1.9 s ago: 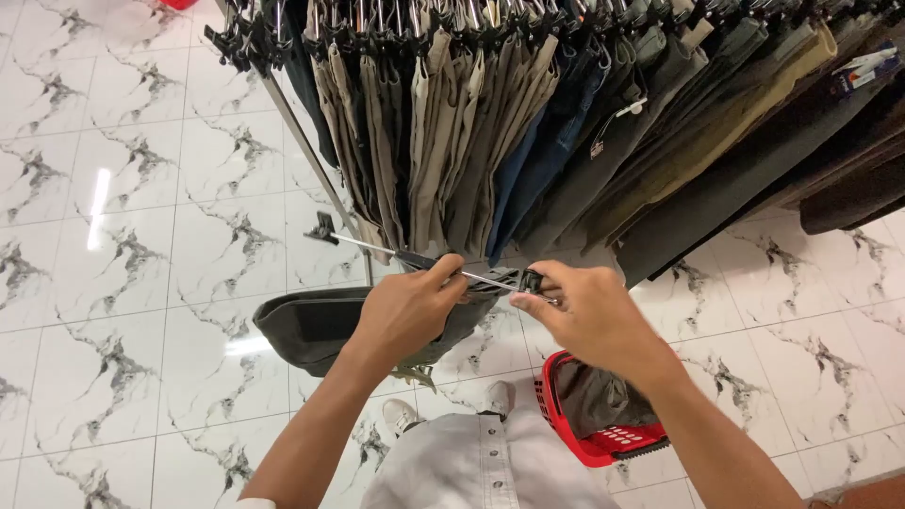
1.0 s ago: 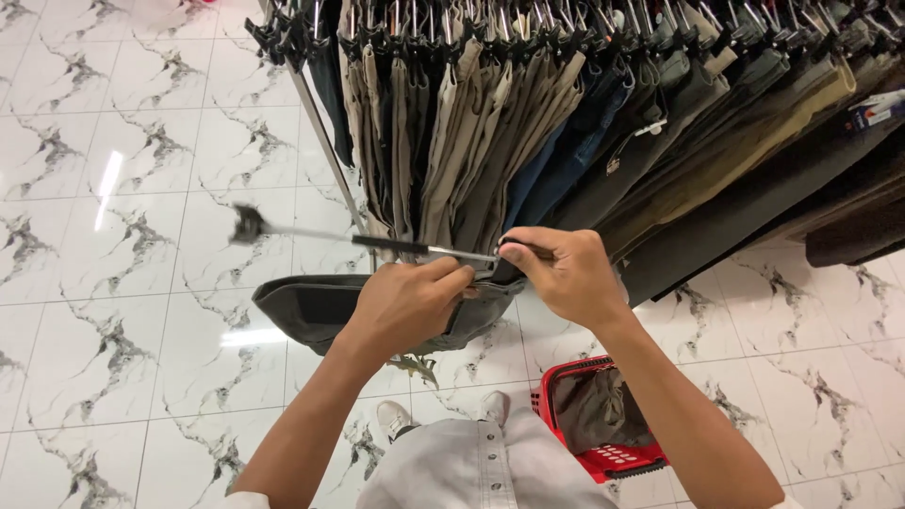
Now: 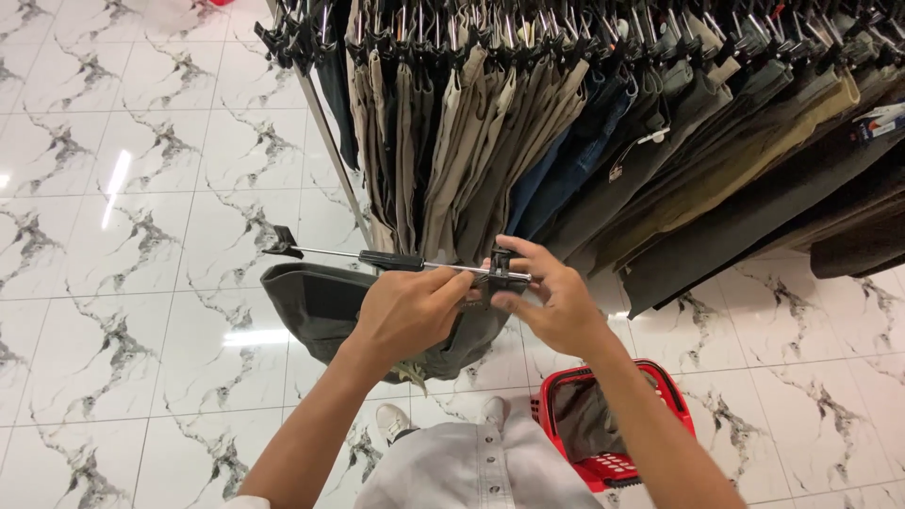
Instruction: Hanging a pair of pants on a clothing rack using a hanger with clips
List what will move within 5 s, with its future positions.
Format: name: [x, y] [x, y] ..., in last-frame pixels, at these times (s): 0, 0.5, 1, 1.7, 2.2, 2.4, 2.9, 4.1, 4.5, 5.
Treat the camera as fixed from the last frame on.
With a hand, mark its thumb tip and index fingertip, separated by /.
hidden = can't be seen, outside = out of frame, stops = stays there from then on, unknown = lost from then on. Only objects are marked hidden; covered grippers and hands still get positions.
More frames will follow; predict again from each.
metal hanger with black clips: [393, 260] [406, 269] [427, 278] [442, 283] [474, 287] [479, 276] [514, 285] [547, 319] [543, 320] [520, 318]
dark gray-green pants with tags: [382, 322] [412, 331] [432, 331] [423, 344] [457, 333] [466, 322] [498, 328] [508, 374] [499, 370] [469, 355]
left hand: [462, 294]/[472, 287] [495, 284]/[492, 241] [488, 281]/[489, 250] [491, 298]/[493, 254] [395, 331]/[387, 298] [377, 308]/[380, 275] [434, 294]/[433, 290] [452, 316]/[433, 307] [470, 300]/[446, 300] [432, 303]/[437, 307]
right hand: [492, 300]/[498, 237] [483, 276]/[487, 272] [502, 277]/[504, 270] [474, 308]/[478, 288] [551, 287]/[550, 284] [580, 292]/[574, 275] [614, 288]/[607, 281] [451, 360]/[497, 313] [473, 330]/[489, 316] [447, 300]/[451, 298]

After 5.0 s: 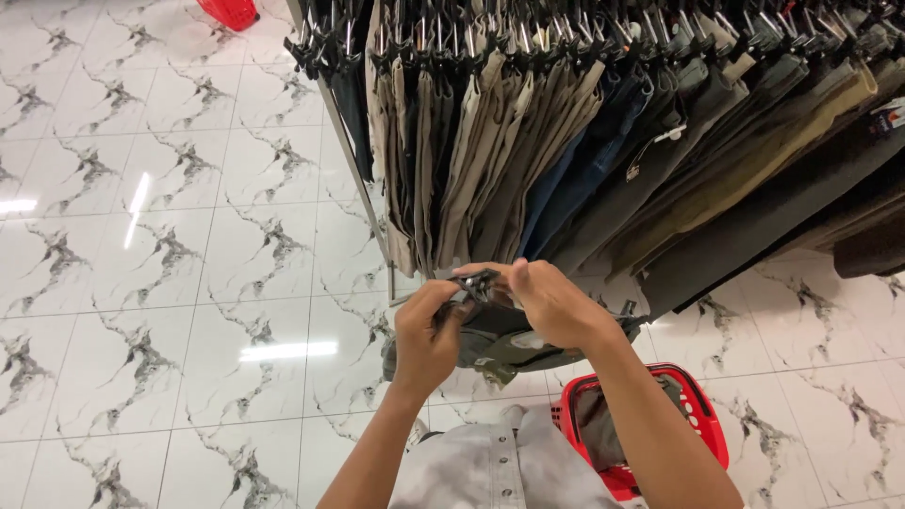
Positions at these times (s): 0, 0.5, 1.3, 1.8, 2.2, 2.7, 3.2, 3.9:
metal hanger with black clips: [552, 305] [514, 314] [466, 316] [456, 320] [473, 303] [551, 282] [574, 292] [554, 307]
dark gray-green pants with tags: [502, 344] [447, 363] [394, 363] [393, 359] [409, 346] [476, 338] [507, 340] [523, 348]
left hand: [463, 294]/[469, 298] [428, 303]/[435, 303] [385, 313]/[386, 313] [378, 311]/[382, 311] [387, 301]/[389, 303] [442, 282]/[450, 276] [493, 292]/[489, 274] [462, 315]/[461, 299]
right hand: [480, 288]/[482, 289] [434, 312]/[447, 277] [407, 303]/[419, 277] [406, 290]/[409, 285] [407, 288]/[414, 280] [461, 281]/[467, 263] [487, 283]/[492, 258] [585, 300]/[595, 321]

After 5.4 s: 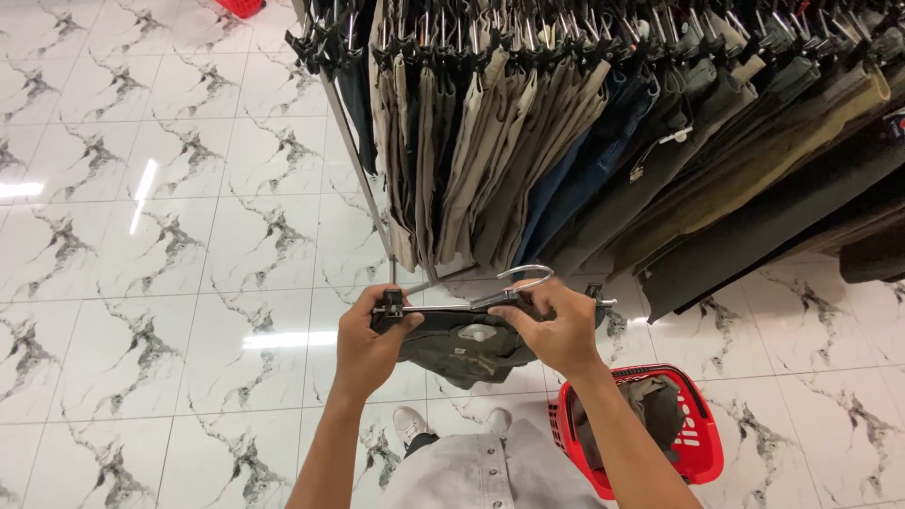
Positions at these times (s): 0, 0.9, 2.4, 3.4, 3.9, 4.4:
metal hanger with black clips: [498, 301] [452, 279] [516, 299] [580, 251] [522, 313] [564, 274]
dark gray-green pants with tags: [470, 344] [427, 307] [511, 338] [519, 297] [511, 339] [513, 299]
left hand: [421, 316]/[404, 295] [389, 274]/[375, 257] [398, 339]/[400, 328] [424, 345]/[429, 341] [440, 352]/[446, 350] [442, 348]/[447, 343]
right hand: [494, 304]/[524, 314] [473, 273]/[466, 276] [520, 322]/[511, 321] [569, 252]/[572, 247] [517, 319]/[510, 303] [553, 273]/[553, 288]

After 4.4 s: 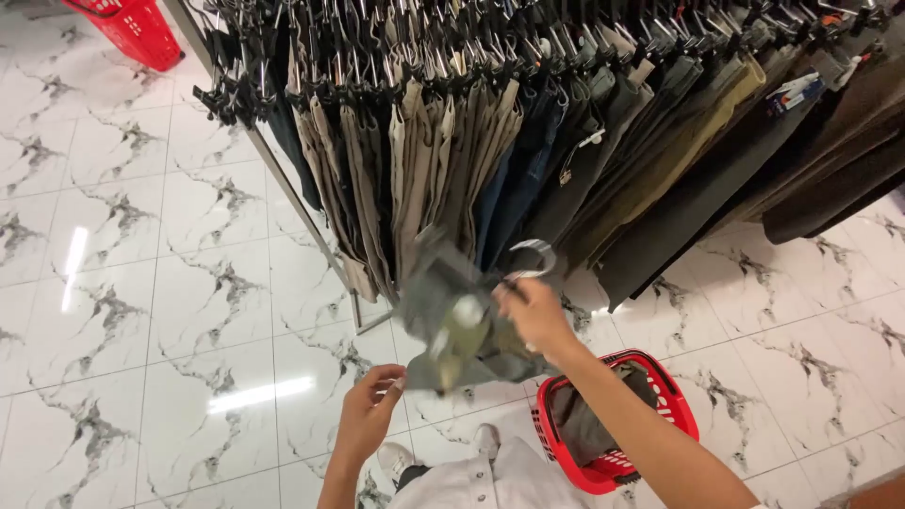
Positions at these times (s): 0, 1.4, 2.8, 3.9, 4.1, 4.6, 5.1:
metal hanger with black clips: [509, 286] [330, 243] [329, 196] [278, 41] [286, 35] [297, 50] [299, 56]
dark gray-green pants with tags: [464, 318] [316, 281] [306, 206] [267, 149] [279, 137] [292, 138] [293, 144]
bunch of empty clip hangers: [238, 82] [238, 82] [225, 53] [212, 31] [214, 15] [240, 63] [239, 61]
left hand: [401, 379]/[407, 373] [326, 368]/[307, 333] [271, 116]/[267, 97] [256, 94]/[262, 88] [243, 59]/[244, 52] [256, 15]/outside outside
right hand: [498, 287]/[501, 301] [291, 246]/[302, 224] [286, 168]/[295, 148] [217, 5]/outside [244, 10]/outside [254, 15]/[265, 0] [262, 33]/[279, 13]

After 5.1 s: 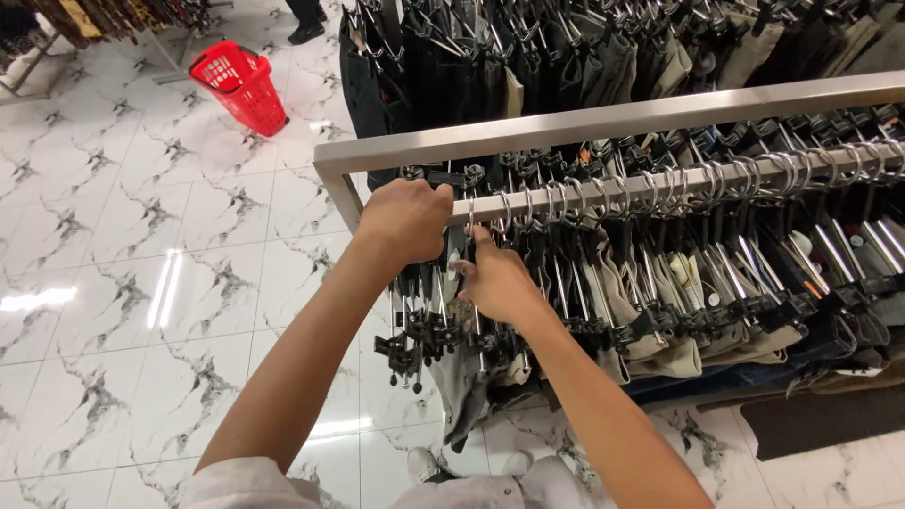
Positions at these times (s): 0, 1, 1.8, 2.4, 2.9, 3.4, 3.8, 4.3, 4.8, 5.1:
bunch of empty clip hangers: [419, 290] [415, 300] [399, 295] [409, 291] [408, 300] [421, 298] [410, 300] [410, 300] hidden hidden
left hand: [425, 218]/[443, 198] [450, 238]/[430, 210] [419, 241]/[308, 186] [414, 228]/[354, 190] [411, 233]/[354, 193] [410, 251]/[369, 219] [384, 301]/[355, 255] [457, 438]/[452, 413] outside outside
right hand: [460, 277]/[473, 237] [468, 224]/[470, 194] [459, 248]/[483, 192] [440, 267]/[473, 192] [430, 263]/[438, 204] [442, 338]/[450, 318] [443, 358]/[440, 334] outside/[526, 505] outside outside

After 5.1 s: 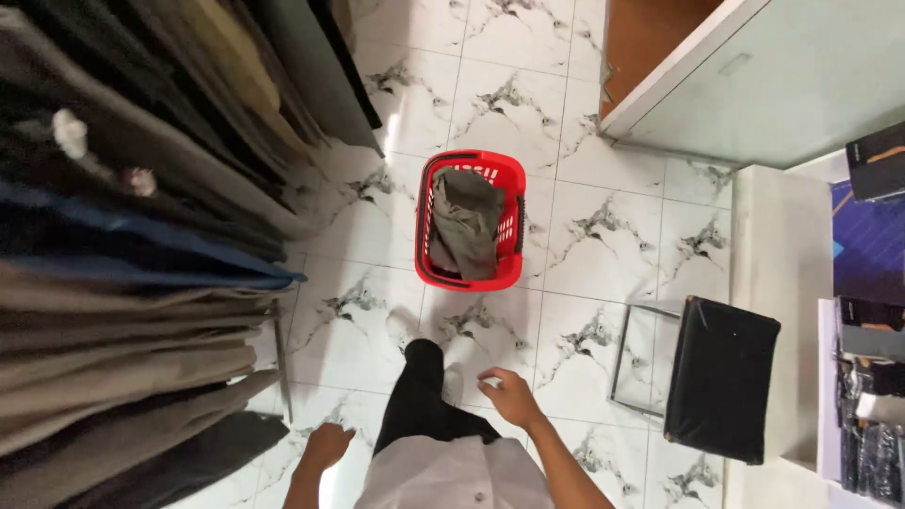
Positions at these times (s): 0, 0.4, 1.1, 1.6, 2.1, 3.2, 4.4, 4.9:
olive gray pants: [465, 223] [465, 223] [464, 226] [462, 233] [463, 235] [465, 237] [468, 259] [475, 251]
left hand: [356, 428]/[346, 440] [402, 334]/[410, 334] [468, 246]/[467, 235] [452, 257]/[449, 260] [452, 258]/[455, 245] [459, 260]/[449, 235] [453, 259]/[455, 241] [455, 247]/[448, 232]
right hand: [481, 384]/[478, 382] [510, 289]/[505, 295] [461, 252]/[467, 234] [459, 246]/[462, 245] [464, 248]/[470, 247] [486, 226]/[508, 212] [484, 242]/[484, 227] [514, 214]/[510, 211]

